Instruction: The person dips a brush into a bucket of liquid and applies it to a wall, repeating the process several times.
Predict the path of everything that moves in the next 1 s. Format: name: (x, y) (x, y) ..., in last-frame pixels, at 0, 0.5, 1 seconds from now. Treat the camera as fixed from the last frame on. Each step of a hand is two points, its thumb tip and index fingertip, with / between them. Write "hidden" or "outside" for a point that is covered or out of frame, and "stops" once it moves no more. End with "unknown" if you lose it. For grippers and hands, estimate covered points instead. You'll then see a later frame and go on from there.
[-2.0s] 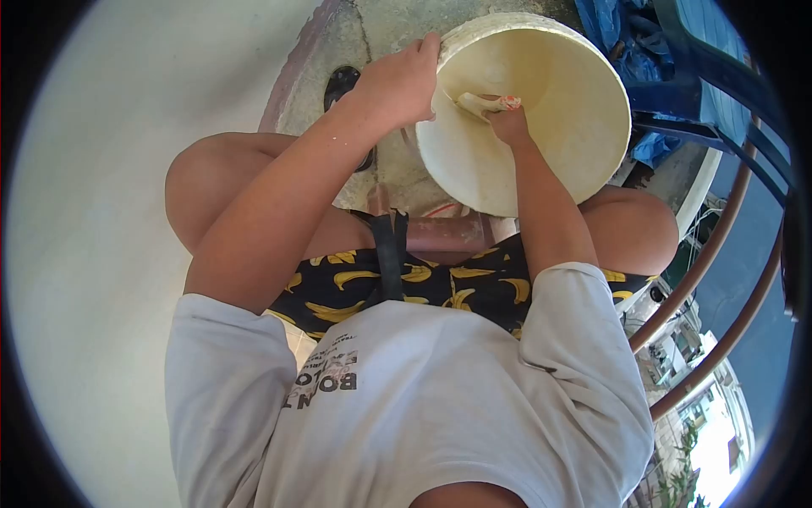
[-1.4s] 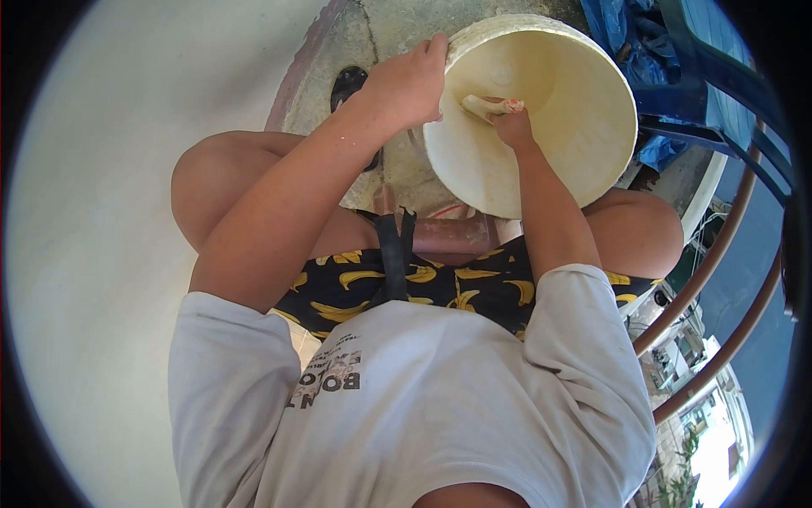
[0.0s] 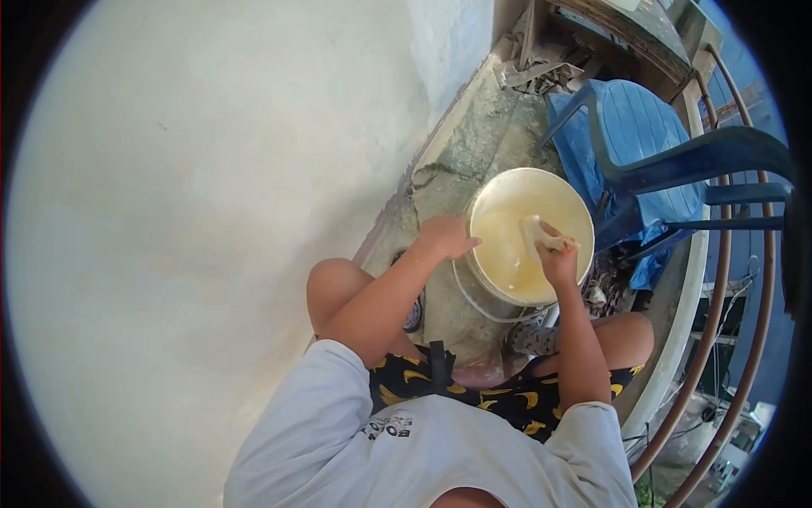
wide paintbrush with orange-tipped handle: (544, 235) (550, 231) (593, 233)
left hand: (478, 244)/(460, 219) (466, 246)/(467, 242) (409, 308)/(401, 293)
right hand: (543, 240)/(549, 221) (545, 241)/(555, 218) (587, 238)/(589, 221)

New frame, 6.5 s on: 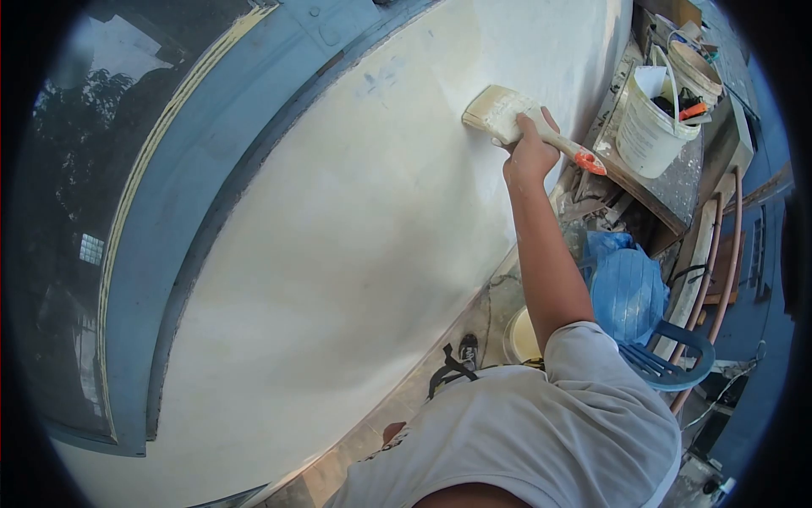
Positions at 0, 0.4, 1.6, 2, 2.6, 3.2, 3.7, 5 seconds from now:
wide paintbrush with orange-tipped handle: (525, 126) (510, 118) (525, 132) (531, 186) (528, 153) (529, 156) (533, 151) (532, 214)
right hand: (521, 112)/(541, 103) (505, 102)/(527, 91) (522, 123)/(541, 111) (519, 174)/(534, 164) (522, 144)/(538, 133) (517, 152)/(531, 138) (531, 150)/(542, 138) (525, 203)/(537, 195)

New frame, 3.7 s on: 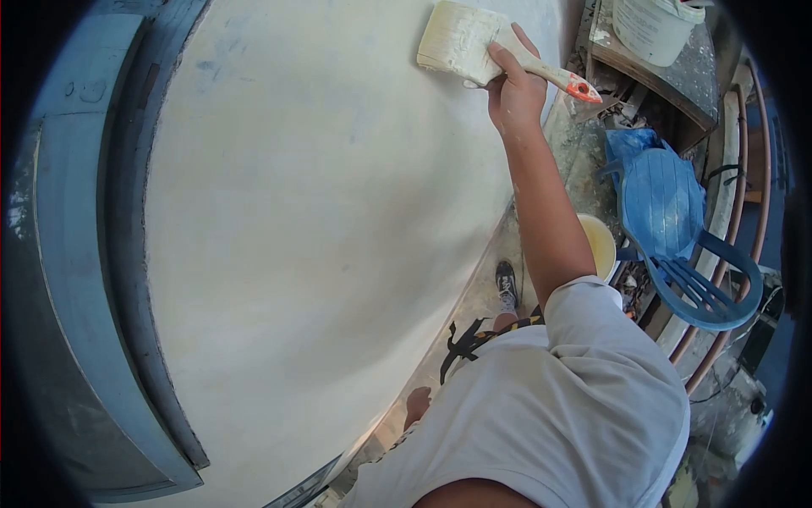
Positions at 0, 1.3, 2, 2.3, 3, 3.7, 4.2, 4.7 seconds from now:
wide paintbrush with orange-tipped handle: (499, 53) (528, 129) (519, 88) (530, 124) (517, 96) (514, 119) (535, 137) (540, 141)
left hand: (431, 398)/(429, 392) (424, 397)/(422, 393) (423, 395)/(421, 388) (419, 386)/(416, 383) stops
right hand: (492, 52)/(507, 33) (516, 118)/(530, 105) (506, 89)/(519, 71) (519, 116)/(531, 103) (508, 98)/(518, 82) (507, 115)/(519, 100) (518, 131)/(529, 117) (528, 132)/(538, 120)

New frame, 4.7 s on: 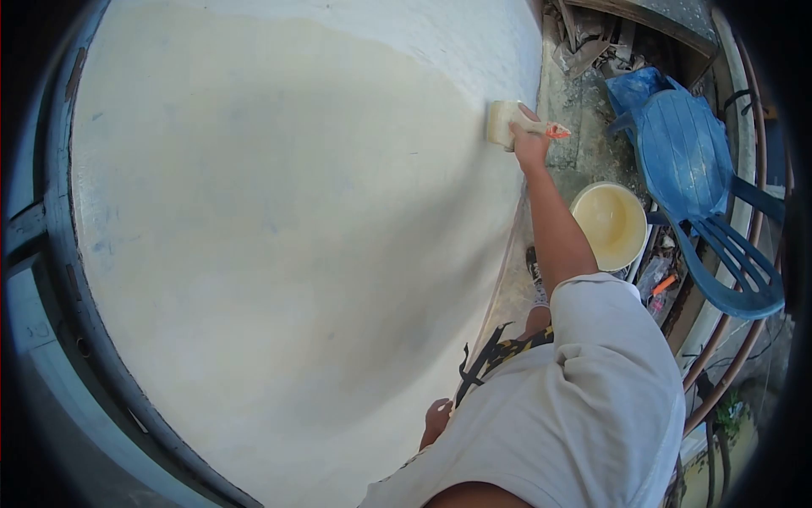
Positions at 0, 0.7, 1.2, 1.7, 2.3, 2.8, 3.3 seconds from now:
wide paintbrush with orange-tipped handle: (521, 126) (550, 140) (607, 234) (610, 235) (620, 245) (386, 18) outside
left hand: (451, 402)/(449, 399) (458, 401)/(455, 399) (474, 366)/(472, 362) (500, 376)/(503, 373) (521, 343)/(520, 336) (477, 354)/(477, 348) (474, 372)/(472, 362)
right hand: (504, 119)/(513, 101) (539, 142)/(547, 124) (599, 235)/(607, 216) (605, 242)/(613, 220) (614, 245)/(623, 227) (370, 24)/outside (145, 2)/outside

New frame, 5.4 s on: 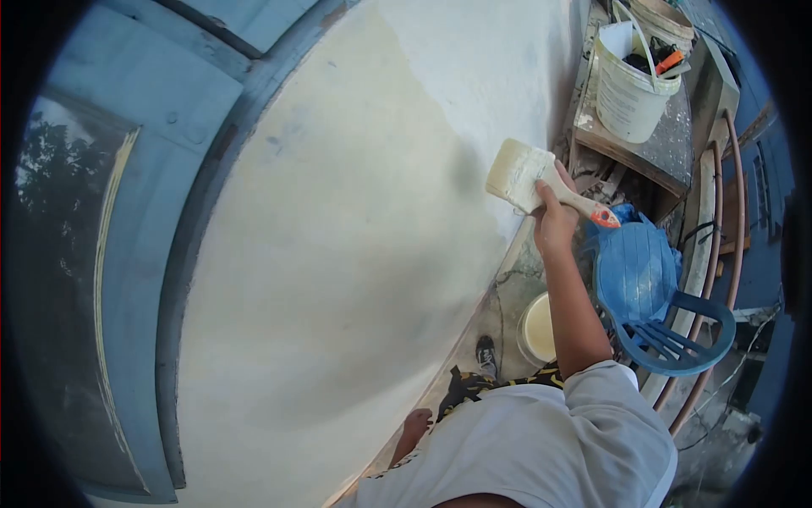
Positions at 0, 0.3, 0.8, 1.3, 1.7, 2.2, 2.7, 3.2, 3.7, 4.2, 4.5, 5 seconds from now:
wide paintbrush with orange-tipped handle: (548, 185) (558, 338) (559, 315) (550, 333) (552, 338) (552, 340) (551, 341) (550, 342) (550, 342) (554, 336) (560, 330) (566, 339)
white bucket of cream paint: (543, 330) (543, 330) (544, 313) (541, 345) (543, 351) (541, 352) (541, 352) (542, 352) (542, 351) (545, 347) (546, 339) (545, 339)
left hand: (429, 411)/(430, 411) (483, 368)/(481, 368) (531, 311)/(525, 304) (522, 326)/(520, 320) (526, 337)/(524, 326) (525, 340)/(524, 328) (526, 340)/(523, 328) (525, 340)/(524, 327) (525, 340)/(524, 328) (527, 333)/(525, 323) (528, 321)/(523, 318) (526, 327)/(516, 318)
right hand: (542, 181)/(554, 162) (551, 338)/(558, 325) (558, 316)/(557, 307) (550, 339)/(547, 332) (551, 342)/(549, 335) (551, 343)/(549, 337) (550, 345)/(549, 338) (550, 346)/(548, 340) (549, 345)/(548, 339) (552, 339)/(551, 332) (559, 333)/(560, 325) (569, 338)/(569, 331)

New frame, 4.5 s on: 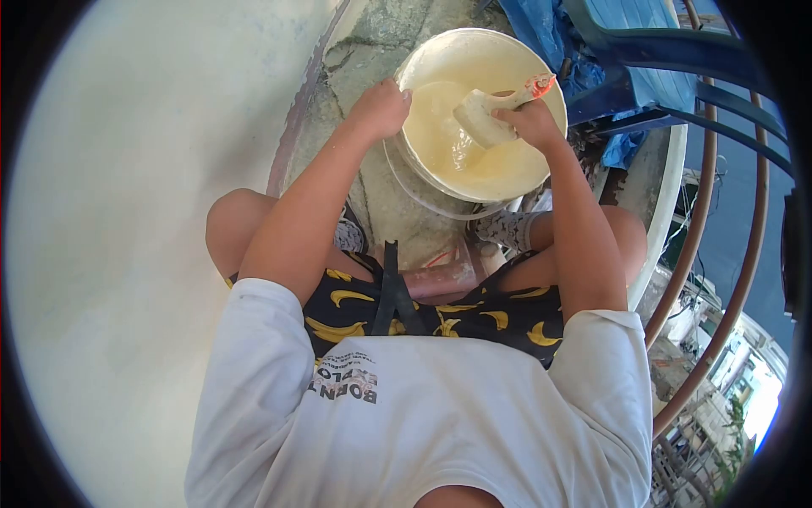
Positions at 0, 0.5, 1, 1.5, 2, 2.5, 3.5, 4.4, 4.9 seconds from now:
wide paintbrush with orange-tipped handle: (497, 109) (529, 121) (545, 117) (527, 118) (479, 144) (497, 138) (490, 145) (469, 159) (473, 154)
white bucket of cream paint: (480, 119) (473, 116) (474, 117) (472, 141) (462, 150) (468, 152) (453, 147) stops
left hand: (407, 92)/(391, 92) (407, 104)/(373, 93) (398, 121)/(385, 84) (395, 134)/(392, 105) (376, 150)/(377, 109) (388, 154)/(383, 113) outside/(374, 5) (379, 21)/(355, 18) (374, 33)/(351, 28)
right hand: (497, 115)/(494, 99) (541, 117)/(529, 103) (534, 113)/(549, 84) (510, 118)/(520, 91) (470, 151)/(469, 121) (487, 147)/(484, 119) (481, 148)/(479, 117) (465, 170)/(457, 147) (466, 164)/(464, 140)

